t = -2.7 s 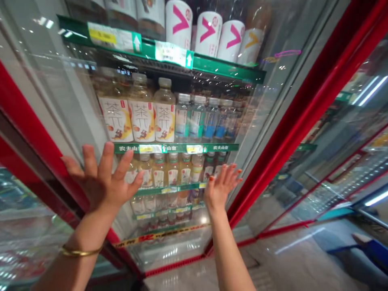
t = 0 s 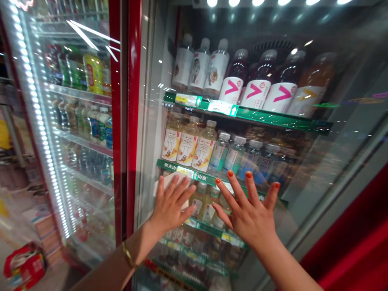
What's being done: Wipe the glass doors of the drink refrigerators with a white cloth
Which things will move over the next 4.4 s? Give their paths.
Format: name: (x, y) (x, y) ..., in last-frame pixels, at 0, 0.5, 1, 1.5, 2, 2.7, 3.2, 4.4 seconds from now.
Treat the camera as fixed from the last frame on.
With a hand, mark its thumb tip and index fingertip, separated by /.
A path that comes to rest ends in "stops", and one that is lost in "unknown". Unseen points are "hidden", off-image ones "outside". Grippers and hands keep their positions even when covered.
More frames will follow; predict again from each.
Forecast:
white cloth: (172, 189) (163, 190) (169, 189) (176, 188) (185, 173) (219, 191) (198, 202) hidden
left hand: (191, 198)/(185, 178) (183, 200)/(182, 179) (184, 192)/(179, 174) (184, 188)/(187, 169) (205, 188)/(209, 167) (234, 210)/(253, 198) (213, 211)/(221, 193) unknown
right hand: (214, 202)/(215, 181) (213, 201)/(215, 180) (211, 202)/(216, 180) (211, 202)/(217, 179) (232, 203)/(262, 181) (242, 209)/(271, 194) (242, 210)/(270, 194) (243, 213)/(270, 196)

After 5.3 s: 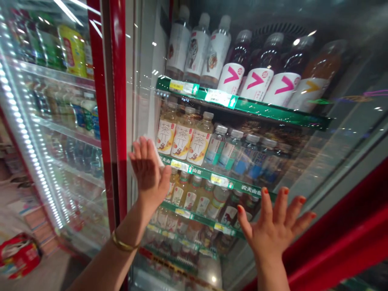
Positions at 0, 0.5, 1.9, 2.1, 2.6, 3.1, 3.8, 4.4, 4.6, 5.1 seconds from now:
white cloth: (153, 154) (161, 150) (217, 155) (253, 183) (239, 202) (190, 180) (136, 165) (169, 174) (182, 205) (182, 209)
left hand: (170, 172)/(153, 149) (177, 166)/(160, 143) (236, 186)/(258, 167) (263, 212)/(291, 201) (247, 233)/(272, 228) (196, 190)/(197, 169) (162, 178)/(146, 160) (183, 190)/(170, 169) (197, 213)/(196, 197) (196, 216)/(194, 197)

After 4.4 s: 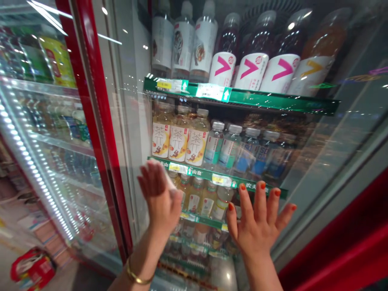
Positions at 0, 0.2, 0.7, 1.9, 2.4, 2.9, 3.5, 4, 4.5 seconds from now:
white cloth: (165, 178) (182, 209) (182, 214) (152, 155) (153, 158) (157, 170) (181, 166) (221, 175) (242, 186)
left hand: (182, 194)/(164, 173) (199, 217)/(196, 200) (198, 220)/(193, 201) (173, 174)/(150, 153) (172, 177)/(152, 156) (173, 184)/(155, 164) (204, 180)/(201, 155) (230, 193)/(247, 173) (248, 204)/(278, 193)
right hand: (230, 203)/(242, 187) (229, 203)/(242, 187) (230, 203)/(243, 187) (228, 202)/(243, 188) (229, 203)/(243, 188) (229, 202)/(242, 188) (236, 204)/(258, 189) (243, 210)/(268, 201) (251, 221)/(277, 212)

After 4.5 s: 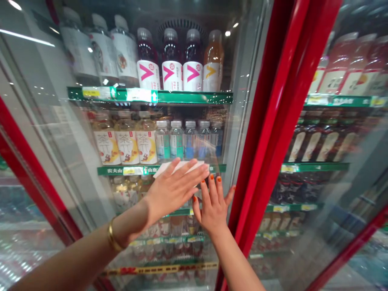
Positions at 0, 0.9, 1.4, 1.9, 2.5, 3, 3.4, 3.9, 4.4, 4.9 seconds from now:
white cloth: (179, 170) (181, 167) (79, 172) (95, 145) (118, 175) (142, 179) (165, 171) (167, 177) (167, 180) (159, 191)
left hand: (189, 183)/(201, 167) (194, 186)/(203, 167) (109, 178)/(77, 160) (122, 161)/(97, 136) (152, 183)/(146, 159) (166, 184)/(165, 163) (180, 182)/(189, 164) (179, 189)/(192, 175) (181, 196)/(193, 183) (173, 199)/(183, 186)
right hand: (196, 196)/(203, 181) (201, 201)/(211, 185) (140, 187)/(123, 168) (144, 180)/(129, 161) (169, 175)/(163, 155) (175, 191)/(190, 169) (178, 198)/(194, 175) (189, 191)/(199, 175) (193, 190)/(199, 173) (197, 189)/(200, 171)

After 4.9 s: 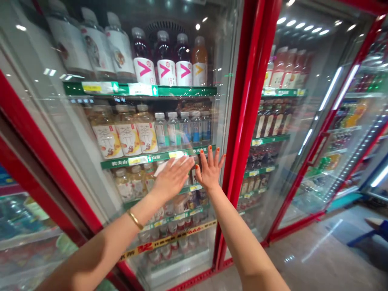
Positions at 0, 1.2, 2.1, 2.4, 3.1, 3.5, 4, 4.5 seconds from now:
white cloth: (171, 167) (122, 196) (173, 173) (163, 126) (181, 158) (176, 174) (151, 182) (127, 191)
left hand: (182, 173)/(190, 159) (143, 191)/(128, 180) (186, 176)/(196, 163) (182, 144)/(188, 124) (189, 167)/(204, 160) (181, 181)/(194, 169) (162, 183)/(156, 169) (142, 189)/(127, 178)
right hand: (196, 165)/(198, 150) (197, 167)/(200, 152) (196, 170)/(202, 156) (192, 174)/(204, 159) (197, 178)/(210, 165) (197, 175)/(203, 163) (199, 175)/(201, 162) (194, 176)/(197, 162)

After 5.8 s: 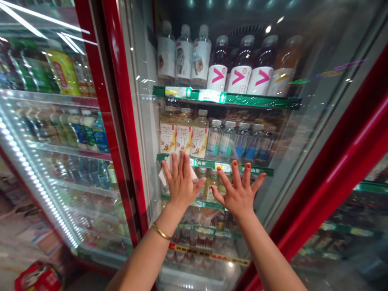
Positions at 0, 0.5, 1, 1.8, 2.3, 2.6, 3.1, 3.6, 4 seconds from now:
white cloth: (177, 173) (169, 187) (192, 183) (159, 192) (171, 189) (192, 180) (176, 170) (177, 168) (160, 165)
left hand: (201, 178)/(182, 156) (191, 194)/(171, 177) (212, 197)/(205, 177) (178, 191)/(162, 178) (184, 192)/(172, 180) (211, 189)/(197, 170) (193, 175)/(179, 158) (189, 171)/(178, 155) (178, 172)/(158, 158)

